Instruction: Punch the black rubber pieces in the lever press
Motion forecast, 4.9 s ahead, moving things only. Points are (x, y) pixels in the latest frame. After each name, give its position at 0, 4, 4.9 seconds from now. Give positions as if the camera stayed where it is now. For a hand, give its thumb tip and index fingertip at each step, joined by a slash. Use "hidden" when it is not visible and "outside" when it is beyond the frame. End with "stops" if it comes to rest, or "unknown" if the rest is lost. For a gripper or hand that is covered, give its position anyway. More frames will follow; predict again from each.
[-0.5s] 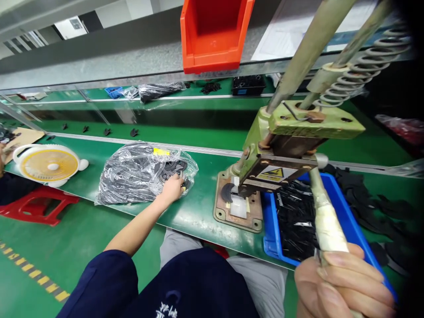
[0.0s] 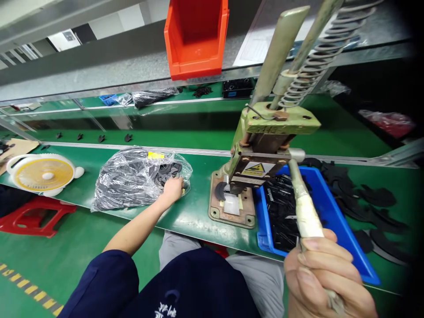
tape-wrapped press lever: (305, 208) (317, 217) outside
curved black rubber piece: (220, 190) (225, 197) (216, 207)
left hand: (180, 188)/(182, 186) (224, 193)/(221, 189) (223, 211)/(229, 204)
right hand: (297, 260)/(311, 281) (308, 268)/(317, 278) (227, 215)/(221, 220)

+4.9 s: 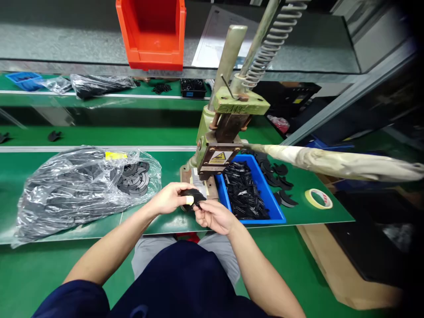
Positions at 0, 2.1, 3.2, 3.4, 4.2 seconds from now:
curved black rubber piece: (191, 198) (120, 136) (124, 139) stops
small black plastic clip: hidden hidden (245, 190) (232, 209) (194, 223)
left hand: (196, 201)/(199, 194) (125, 140)/(122, 138) (178, 213)/(178, 209) (196, 218)/(197, 212) (185, 223)/(189, 221)

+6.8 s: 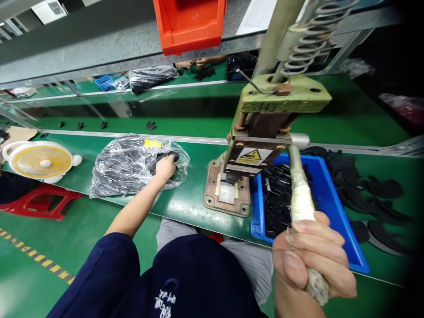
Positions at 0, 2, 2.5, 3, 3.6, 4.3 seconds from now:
curved black rubber piece: (172, 159) (220, 175) (216, 183) stops
left hand: (172, 163)/(174, 160) (220, 184)/(217, 180) (210, 178)/(210, 176) (167, 173)/(169, 174) (171, 167)/(173, 166) (179, 171)/(180, 172)

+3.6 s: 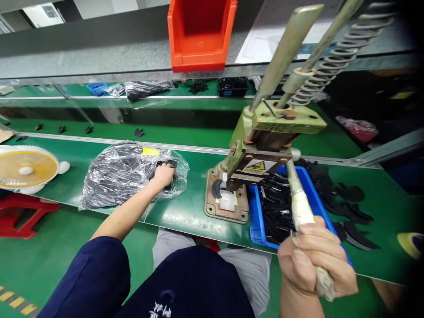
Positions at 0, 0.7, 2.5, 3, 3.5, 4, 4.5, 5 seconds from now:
tape-wrapped press lever: (300, 206) (300, 208) hidden hidden (294, 205) outside (396, 183) (396, 183)
curved black rubber piece: (216, 188) (216, 188) (216, 188) (216, 188) (216, 188) (216, 192) (216, 205) (224, 215)
curved black rubber piece: hidden (187, 181) (220, 184) (220, 185) (221, 182) (219, 183) (218, 201) (226, 214)
left hand: (171, 175)/(172, 174) (180, 179)/(180, 180) (221, 188)/(220, 184) (224, 189)/(224, 184) (221, 188)/(217, 182) (221, 189)/(216, 183) (219, 206)/(220, 198) (226, 215)/(231, 219)

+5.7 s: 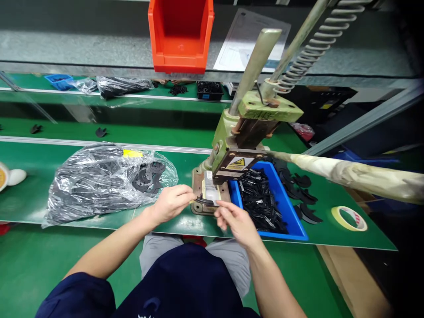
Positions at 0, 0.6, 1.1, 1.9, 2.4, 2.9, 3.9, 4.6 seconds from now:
tape-wrapped press lever: (344, 173) (344, 173) (344, 173) (344, 173) (344, 173) (344, 173) (361, 195) (274, 197)
curved black rubber piece: (205, 202) (173, 150) (166, 146) (151, 138) stops
curved black rubber piece: (207, 201) (174, 148) (166, 144) (152, 136) stops
small black plastic clip: hidden hidden hidden (206, 216) (213, 224) (202, 200) (209, 183) hidden
left hand: (191, 199)/(196, 201) (168, 156)/(171, 154) unknown
right hand: (222, 206)/(215, 204) (248, 208)/(249, 208) unknown

